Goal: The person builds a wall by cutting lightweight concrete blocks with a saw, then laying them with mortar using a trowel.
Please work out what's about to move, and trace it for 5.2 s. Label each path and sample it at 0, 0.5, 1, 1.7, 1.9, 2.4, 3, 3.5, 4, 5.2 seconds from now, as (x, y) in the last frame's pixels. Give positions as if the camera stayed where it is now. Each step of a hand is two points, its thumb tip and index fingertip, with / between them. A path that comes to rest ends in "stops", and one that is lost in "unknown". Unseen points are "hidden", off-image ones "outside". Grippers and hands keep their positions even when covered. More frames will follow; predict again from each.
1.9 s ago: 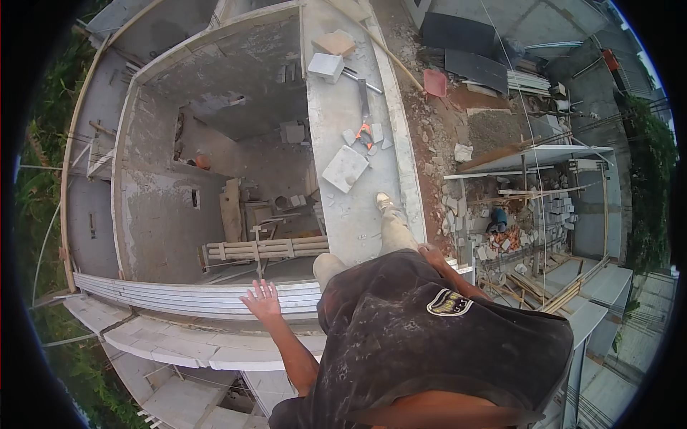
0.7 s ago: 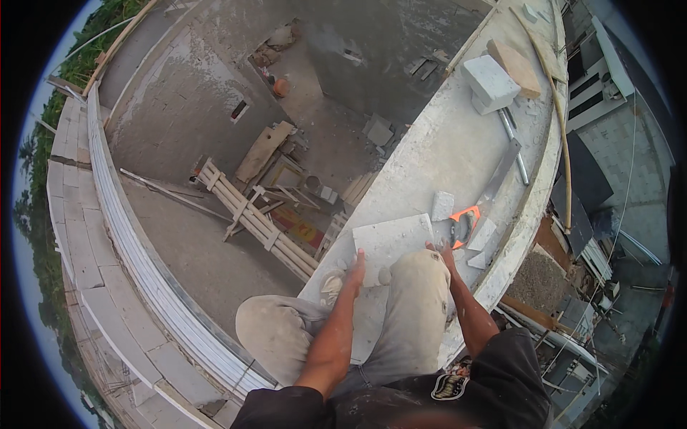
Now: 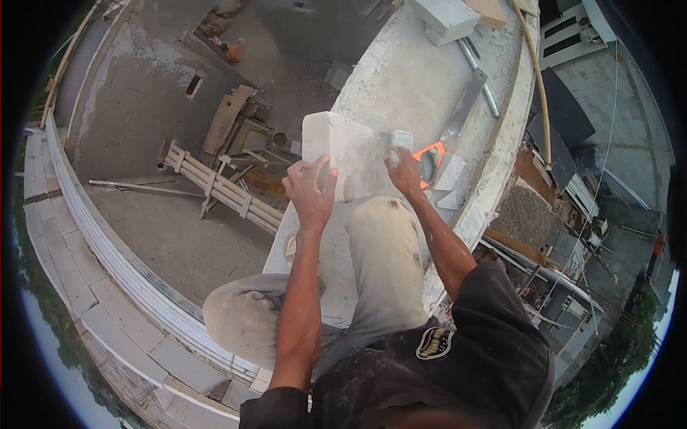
white lightweight concrete block: (336, 153) (363, 167) (370, 167) (375, 164) (376, 164) (376, 167) (378, 166) (376, 166) (373, 165) (372, 122)
hand saw with orange handle: (451, 131) (454, 135) (412, 203) (411, 206) (415, 205) (412, 198) (413, 197) (411, 183) (397, 160) (413, 150)
left hand: (338, 179)/(325, 160) (373, 187)/(338, 158) (363, 168)/(326, 153) (369, 165)/(332, 144) (370, 164)/(333, 143) stops
right hand: (386, 157)/(395, 147) (418, 179)/(428, 168) (404, 282)/(411, 281) (403, 285)/(407, 283) (404, 280)/(406, 281) (403, 269)/(407, 266) (405, 271)/(410, 270) (406, 246)/(409, 246) (400, 216)/(403, 216) (399, 229)/(406, 229)

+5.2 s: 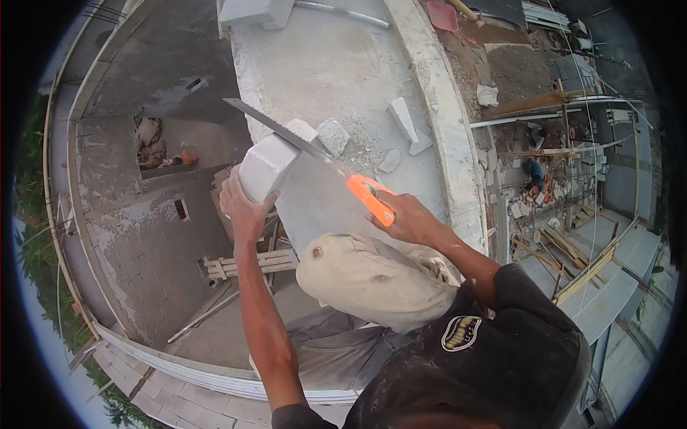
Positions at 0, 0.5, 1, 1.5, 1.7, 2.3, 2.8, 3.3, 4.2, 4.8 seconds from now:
white lightweight concrete block: (273, 161) (286, 161) (288, 223) outside outside (443, 185) (353, 280) (261, 377) outside (196, 415)
hand saw with orange handle: (315, 153) (364, 112) (336, 132) (336, 132) (336, 132) (336, 132) (336, 132) (336, 132) hidden hidden
left hand: (275, 195)/(236, 167) (281, 196)/(250, 161) (289, 244)/(276, 201) outside outside outside outside outside outside outside
right hand: (370, 223)/(380, 214) (388, 185)/(391, 172) (348, 250)/(298, 212) outside outside (513, 184)/(434, 71) (464, 290)/(350, 178) (288, 387)/(216, 351) outside (187, 423)/(186, 416)

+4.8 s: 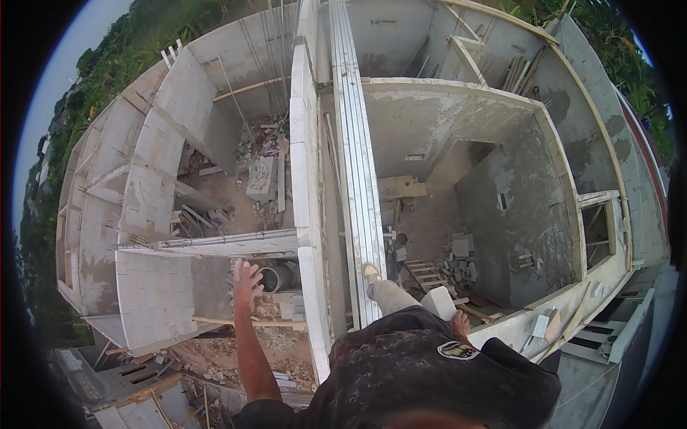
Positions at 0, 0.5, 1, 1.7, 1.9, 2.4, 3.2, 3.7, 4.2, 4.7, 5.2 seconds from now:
white lightweight concrete block: (438, 305) (430, 247) (424, 196) (394, 90) (390, 74) (385, 57) (370, 8) outside outside outside outside
left hand: (246, 264)/(241, 260) (268, 258)/(262, 264) (266, 131)/(256, 138) (282, 91)/(271, 100) (284, 88)/(272, 100) (296, 16)/(288, 23) outside/(313, 6) outside outside outside outside
right hand: (455, 316)/(456, 315) (431, 268)/(453, 256) (429, 228)/(451, 220) (396, 96)/(414, 93) (391, 79)/(408, 77) (386, 58)/(394, 58) (367, 9)/(379, 8) unknown

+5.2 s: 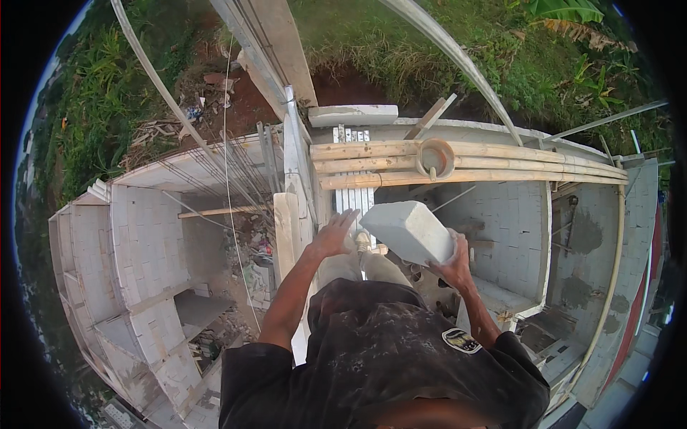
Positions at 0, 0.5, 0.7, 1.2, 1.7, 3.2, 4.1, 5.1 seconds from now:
white lightweight concrete block: (408, 232) (391, 188) (386, 170) (370, 123) (339, 100) (320, 106) stops
left hand: (351, 250)/(356, 210) (364, 198)/(372, 163) (362, 176)/(367, 146) (353, 127)/(364, 107) (330, 106)/(339, 87) (311, 108)/(316, 95) (298, 111)/(296, 102) (305, 104)/(298, 110)
right hand: (430, 264)/(447, 231) (417, 215)/(430, 183) (409, 192)/(419, 165) (385, 143)/(397, 124) (363, 123)/(374, 102) (334, 111)/(338, 94) stops

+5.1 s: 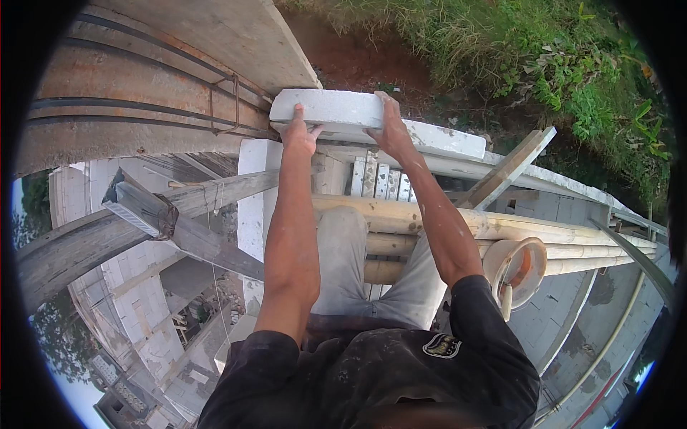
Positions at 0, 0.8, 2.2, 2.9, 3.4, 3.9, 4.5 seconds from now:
left hand: (298, 105)/(287, 113) (297, 104)/(284, 113) (294, 113)/(267, 126) (295, 111)/(269, 122) (296, 108)/(270, 119) (296, 105)/(272, 118) (279, 92)/(267, 103)
right hand: (364, 129)/(377, 93) (364, 129)/(375, 92) (419, 69)/(418, 65) (396, 76)/(392, 71) (378, 79)/(379, 71) (384, 83)/(392, 76) (487, 293)/(503, 286)

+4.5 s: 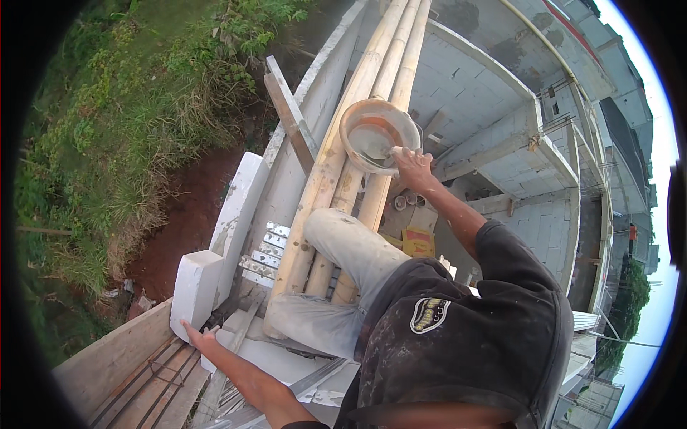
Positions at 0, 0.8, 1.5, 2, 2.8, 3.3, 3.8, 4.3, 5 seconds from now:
trowel with wooden handle: (389, 158) (417, 130) (240, 270) (228, 293) (225, 279) (193, 336) (267, 217) (248, 234) (241, 245)
left hand: (178, 320)/(189, 328) (182, 311)/(191, 319) (191, 311)/(200, 323) (191, 315)/(199, 330) (272, 307)/(253, 316) (308, 303)/(288, 312) (297, 302)/(276, 309) (292, 300)/(270, 310) (292, 300)/(271, 309)
right hand: (398, 175)/(395, 155) (439, 143)/(431, 154) (257, 259)/(250, 258) (244, 287)/(235, 285) (287, 287)/(269, 265) (237, 340)/(216, 324) (282, 226)/(287, 215) (263, 243)/(272, 233) (260, 244)/(265, 242)

